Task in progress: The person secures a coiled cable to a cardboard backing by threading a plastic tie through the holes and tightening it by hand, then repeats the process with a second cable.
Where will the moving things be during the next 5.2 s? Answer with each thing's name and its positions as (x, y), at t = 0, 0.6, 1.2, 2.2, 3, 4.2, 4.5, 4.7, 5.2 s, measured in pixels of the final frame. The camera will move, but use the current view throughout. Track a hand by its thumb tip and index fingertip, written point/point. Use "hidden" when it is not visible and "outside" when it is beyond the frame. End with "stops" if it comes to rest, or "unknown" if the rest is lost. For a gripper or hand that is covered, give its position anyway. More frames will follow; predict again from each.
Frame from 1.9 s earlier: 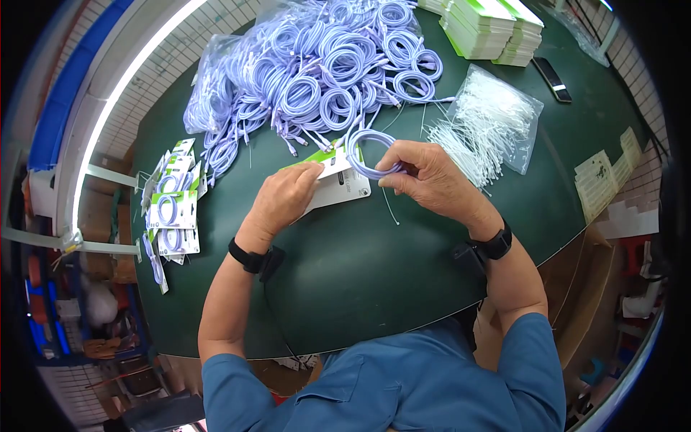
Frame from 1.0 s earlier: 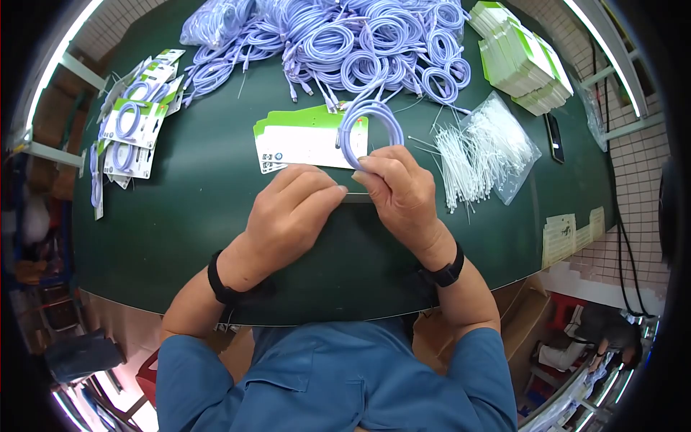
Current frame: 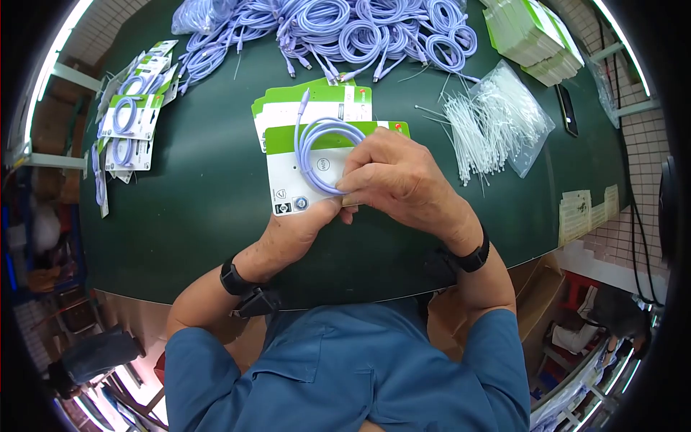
coiled purple cable: (330, 154) (335, 141) (337, 142) (242, 86) (253, 92) (368, 222) (418, 307) (421, 321) (425, 319)
green and white backing card: (333, 167) (332, 150) (333, 155) (260, 94) (272, 100) (352, 198) (377, 250) (373, 260) (377, 259)
white zip tie: (387, 139) (387, 139) (387, 139) (358, 163) (330, 207) (435, 104) (432, 146) (436, 199) (412, 209)
left hand: (338, 201)/(340, 152) (331, 152)/(331, 139) (325, 151)/(327, 136) (242, 93)/(242, 86) (252, 96)/(249, 90) (337, 197)/(347, 171) (351, 243)/(378, 231) (356, 253)/(385, 243) (358, 257)/(385, 248)
right hand: (352, 197)/(347, 183) (345, 188)/(341, 167) (338, 188)/(337, 171) (374, 167)/(384, 161) (345, 211)/(351, 202) (428, 113)/(422, 99) (415, 153)/(419, 141) (399, 200)/(406, 192) (382, 219)/(387, 206)

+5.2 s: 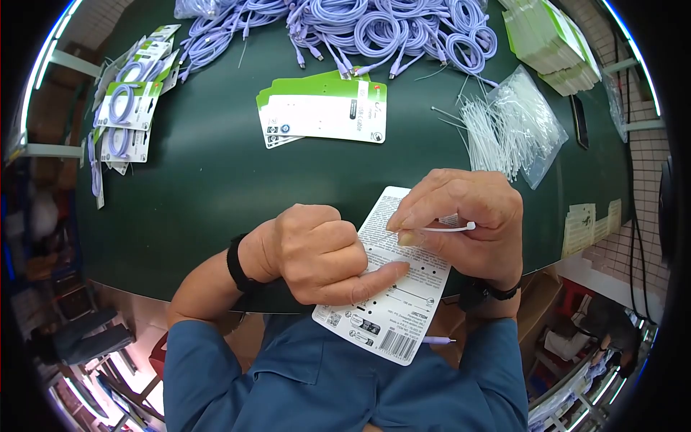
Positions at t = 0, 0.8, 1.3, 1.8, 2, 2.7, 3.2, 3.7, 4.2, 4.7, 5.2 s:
coiled purple cable: (434, 339) (433, 334) (434, 332) (393, 236) (349, 115) (372, 98) (380, 101) (368, 97) (348, 98) (364, 103) (360, 97)
green and white backing card: (389, 275) (387, 272) (388, 272) (367, 212) (363, 117) (384, 96) (386, 100) (369, 100) (352, 109) (366, 101) (366, 96)
white zip tie: (432, 229) (419, 216) (401, 239) (399, 168) (340, 181) (371, 156) (379, 173) (367, 137) (342, 134) (360, 181) (357, 192)
left hand: (368, 270)/(399, 266) (366, 267)/(396, 260) (369, 261)/(400, 253) (377, 213)/(390, 192) (348, 123)/(344, 102) (366, 104)/(355, 92) (373, 111)/(366, 99) (356, 109)/(356, 95) (337, 110)/(333, 92) (345, 120)/(341, 106) (342, 111)/(338, 92)
right hand: (400, 238)/(408, 227) (393, 228)/(397, 218) (392, 247)/(392, 241) (436, 154)/(440, 126) (459, 140)/(478, 124) (383, 166)/(380, 161) (383, 157)/(380, 154) (376, 143)/(374, 138) (354, 137)/(357, 132) (359, 160)/(361, 157) (352, 175)/(357, 173)

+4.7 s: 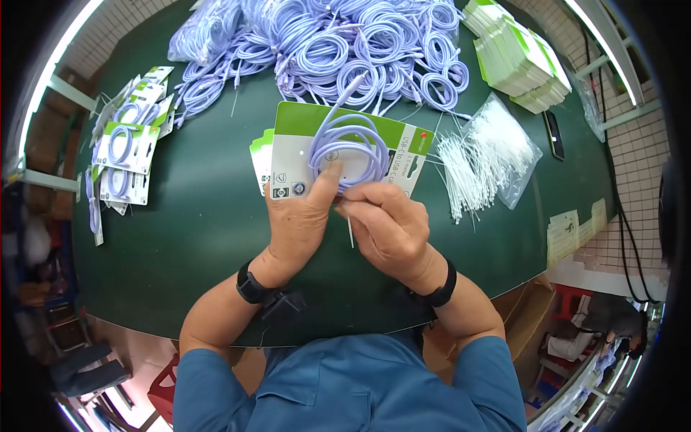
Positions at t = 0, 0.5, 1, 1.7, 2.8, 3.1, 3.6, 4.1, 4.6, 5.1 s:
white zip tie: (349, 225) (347, 235) (347, 240) (342, 237) (350, 203) (351, 212) (352, 213) (352, 210) (350, 203) hidden
left hand: (333, 171)/(328, 158) (330, 164)/(325, 147) (332, 163)/(330, 145) (331, 165)/(321, 148) (345, 171)/(343, 163) stops
right hand: (346, 207)/(348, 205) (342, 221)/(346, 220) (337, 229)/(344, 229) (339, 217)/(349, 216) (367, 207)/(352, 204) (370, 210)/(356, 212) (363, 204)/(355, 205) (364, 199)/(359, 198) (362, 199)/(357, 195) (412, 168)/(418, 162)

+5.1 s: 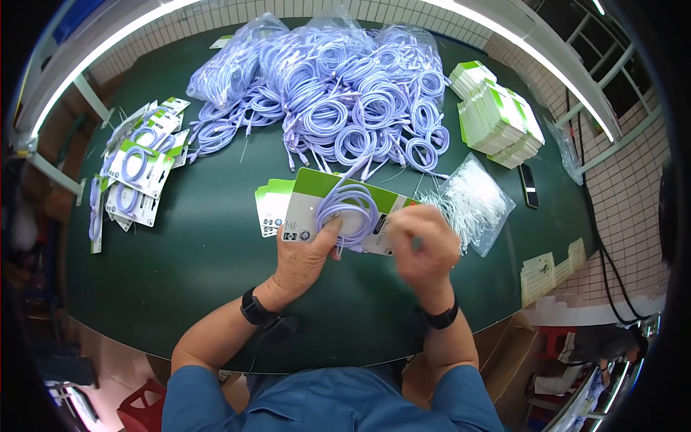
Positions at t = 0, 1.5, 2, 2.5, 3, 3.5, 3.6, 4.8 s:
coiled purple cable: (347, 213) (356, 251) (338, 233) (339, 231) (340, 243) stops
green and white backing card: (350, 213) (364, 251) (349, 231) (341, 231) (342, 238) (345, 239) (346, 238) (341, 233)
left hand: (339, 220)/(338, 214) (352, 252)/(352, 234) (341, 237)/(337, 216) (316, 240)/(294, 194) (321, 238)/(337, 207) (325, 241)/(345, 216) (327, 239)/(346, 216) (331, 249)/(331, 237)
right hand: (392, 220)/(397, 215) (370, 217)/(370, 221) (387, 217)/(386, 214) (371, 229)/(371, 217) (354, 243)/(355, 230) (349, 245)/(357, 231) (349, 245)/(359, 232) (352, 241)/(362, 235)

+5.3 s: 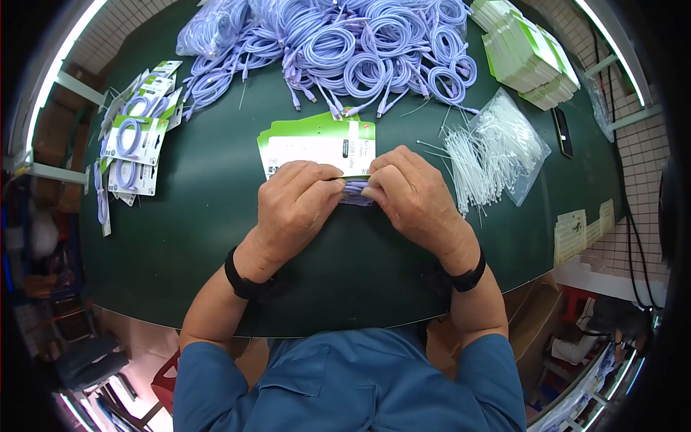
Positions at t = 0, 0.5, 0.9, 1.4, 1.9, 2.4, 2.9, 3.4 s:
coiled purple cable: (355, 192) (354, 192) (359, 191) (359, 192) (377, 214) (388, 232) (386, 228) (386, 226)
green and white backing card: (355, 179) (354, 181) (373, 185) (371, 186) (388, 208) (395, 227) (395, 223) (395, 221)
white zip tie: hidden hidden (368, 166) (367, 167) (380, 188) (386, 202) stops
white zip tie: (432, 147) (432, 147) (432, 147) (432, 147) (454, 125) (426, 152) (388, 174) (386, 175)
left hand: (337, 191)/(336, 186) (337, 192)/(335, 189) (335, 189)/(337, 187) (338, 190)/(337, 189) (355, 210)/(357, 208) (363, 228)/(366, 225) (362, 226)/(366, 219) (362, 224)/(367, 217)
right hand: (370, 192)/(380, 187) (370, 195)/(381, 189) (433, 149)/(438, 138) (435, 147)/(438, 145) (446, 131)/(447, 126) (423, 135)/(423, 136) (384, 160)/(383, 161) (380, 165)/(380, 168)

